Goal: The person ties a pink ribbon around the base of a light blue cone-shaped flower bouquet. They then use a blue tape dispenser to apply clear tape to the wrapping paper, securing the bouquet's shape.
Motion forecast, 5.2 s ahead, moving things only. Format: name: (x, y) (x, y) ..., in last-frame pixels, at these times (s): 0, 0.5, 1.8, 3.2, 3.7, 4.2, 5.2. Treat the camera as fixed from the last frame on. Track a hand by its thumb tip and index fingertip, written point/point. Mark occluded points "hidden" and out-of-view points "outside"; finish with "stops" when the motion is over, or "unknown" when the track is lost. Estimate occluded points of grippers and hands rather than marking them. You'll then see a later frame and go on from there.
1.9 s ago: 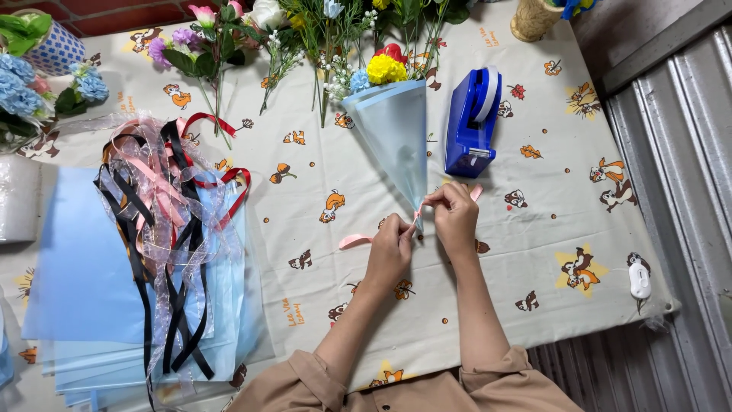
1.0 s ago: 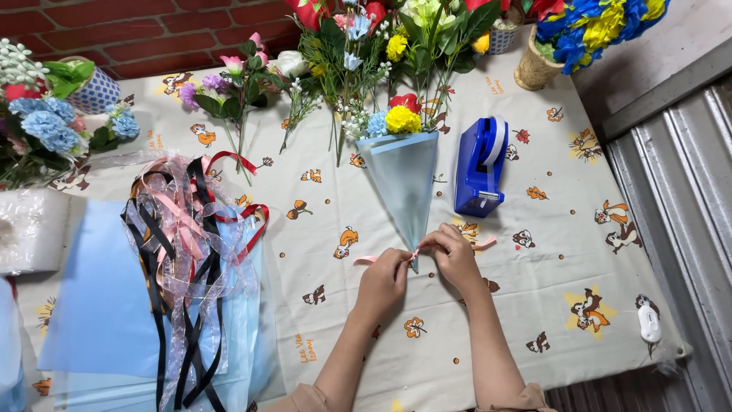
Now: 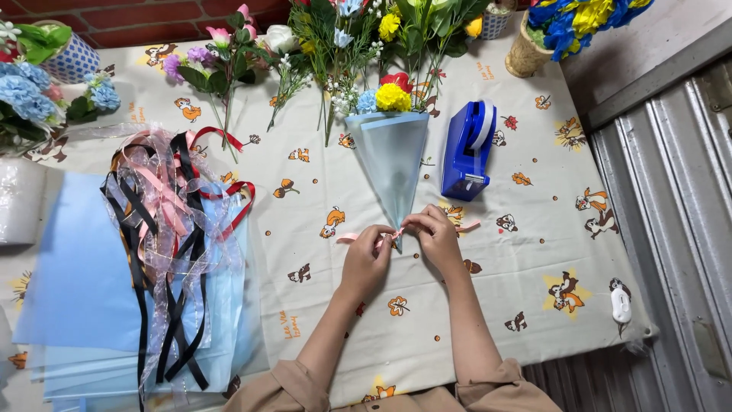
flower bouquet in light blue cone wrap: (390, 154) (389, 156) (385, 169) stops
pink ribbon: (398, 233) (396, 240) (378, 254) (379, 256) (381, 254) (382, 260) (387, 241)
left hand: (387, 237)/(394, 232) (388, 237)/(390, 238) (374, 259)/(370, 254) (372, 265)/(374, 257) (375, 258)/(360, 262) (382, 278)/(380, 276) (385, 237)/(391, 239)
right hand: (407, 221)/(403, 227) (422, 227)/(403, 234) (383, 248)/(386, 249) (383, 249)/(386, 249) (382, 248)/(385, 250) (383, 249)/(386, 250) (389, 251)/(392, 248)

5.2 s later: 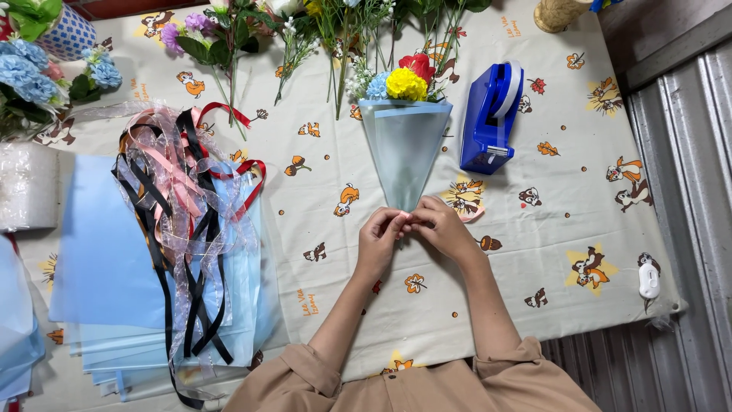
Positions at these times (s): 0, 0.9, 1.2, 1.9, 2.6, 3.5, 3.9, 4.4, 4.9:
left hand: (403, 214)/(408, 216) (411, 216)/(413, 215) (400, 211)/(404, 210) (389, 208)/(395, 207) (388, 209)/(395, 210) (402, 224)/(409, 213) (411, 229)/(412, 213) (405, 212)/(410, 217) (402, 215)/(407, 229)
right hand: (407, 227)/(409, 225) (417, 211)/(416, 210) (408, 222)/(400, 219) (401, 218)/(405, 208) (398, 220)/(399, 214) (407, 220)/(416, 220) (413, 219)/(423, 220) (405, 219)/(421, 223) (407, 216)/(404, 215)

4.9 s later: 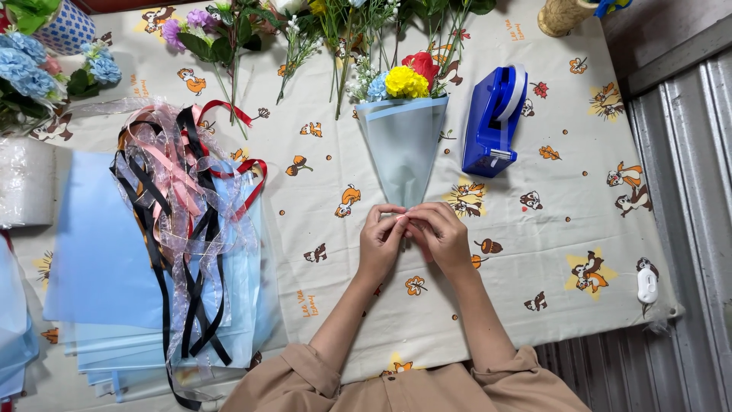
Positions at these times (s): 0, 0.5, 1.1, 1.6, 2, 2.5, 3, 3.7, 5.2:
left hand: (404, 216)/(409, 230) (413, 223)/(416, 222) (407, 220)/(405, 222) (404, 216)/(399, 218) (400, 215)/(395, 217) (409, 224)/(401, 214) (411, 225)/(404, 225) (411, 231)/(403, 232) (401, 218)/(395, 221)
right hand: (410, 218)/(407, 217) (422, 216)/(418, 224) (424, 220)/(421, 222) (410, 233)/(409, 227) (404, 230)/(407, 217) (409, 233)/(408, 224) (406, 232)/(410, 230) (406, 226)/(410, 228) (406, 225)/(409, 213)

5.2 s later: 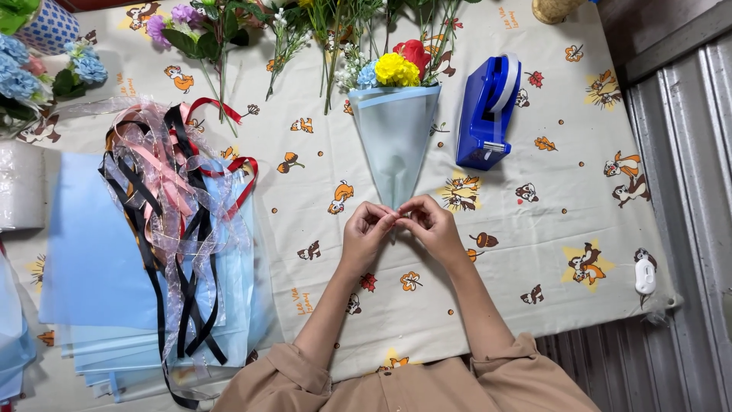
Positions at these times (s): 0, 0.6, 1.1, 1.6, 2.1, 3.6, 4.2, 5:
pink ribbon: (397, 214) (408, 220) (413, 222) (409, 221) (411, 225) (415, 225) (412, 223) (418, 227)
left hand: (394, 214)/(388, 217) (403, 222)/(395, 226) (400, 230)/(392, 233) (389, 228)/(384, 227) (406, 235)/(396, 241) (403, 229)/(402, 226) (411, 219)/(405, 217) (416, 219)/(412, 217)
right hand: (399, 220)/(402, 208) (415, 207)/(416, 208) (428, 197)/(446, 204) (413, 226)/(414, 214) (414, 238)/(413, 236) (454, 217)/(456, 211) (414, 218)/(419, 216) (422, 217)/(425, 214)

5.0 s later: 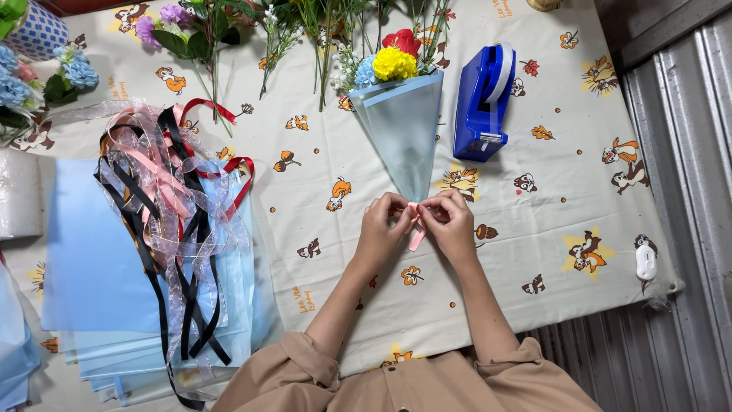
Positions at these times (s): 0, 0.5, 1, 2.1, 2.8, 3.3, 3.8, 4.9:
flower bouquet in light blue cone wrap: (400, 120) (400, 119) (399, 119) (379, 137) (376, 133) (396, 141) (392, 139) (408, 144)
pink ribbon: (415, 219) (414, 215) (413, 218) (377, 233) (368, 234) (393, 247) (394, 245) (433, 239)
left hand: (412, 211)/(409, 209) (415, 218)/(395, 197) (400, 224)/(393, 203) (380, 248)/(367, 245) (373, 230)/(372, 241) (390, 238)/(399, 246) (391, 237)/(400, 242) (433, 247)/(434, 246)
right hand: (419, 209)/(422, 206) (421, 206)/(424, 202) (416, 229)/(427, 223) (383, 107)/(380, 93) (372, 106)/(377, 107) (403, 131)/(410, 121) (401, 114)/(403, 99) (419, 240)/(438, 219)

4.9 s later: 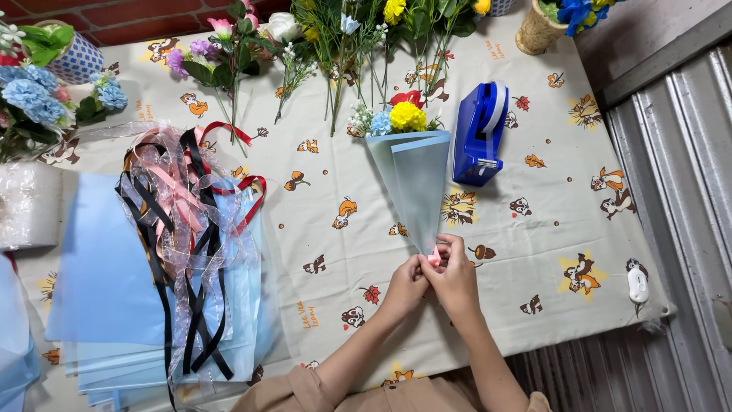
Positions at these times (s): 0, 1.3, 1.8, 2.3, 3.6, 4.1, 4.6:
flower bouquet in light blue cone wrap: (412, 169) (395, 198) (398, 194) (392, 190) (394, 190) (393, 192) (394, 184)
pink ribbon: (435, 259) (466, 245) (465, 242) (467, 238) (470, 234) (481, 246) (481, 246)
left hand: (434, 268)/(435, 266) (395, 196)/(399, 186) (386, 187)/(376, 156) (311, 198)/(312, 191) (390, 203)/(379, 208) (387, 201)/(378, 204) (385, 185)/(387, 188)
right hand: (421, 259)/(440, 240) (452, 247)/(460, 232) (456, 240)/(460, 230) (454, 240)/(461, 231) (455, 236)/(462, 224) (406, 237)/(419, 214) (399, 210)/(397, 206)

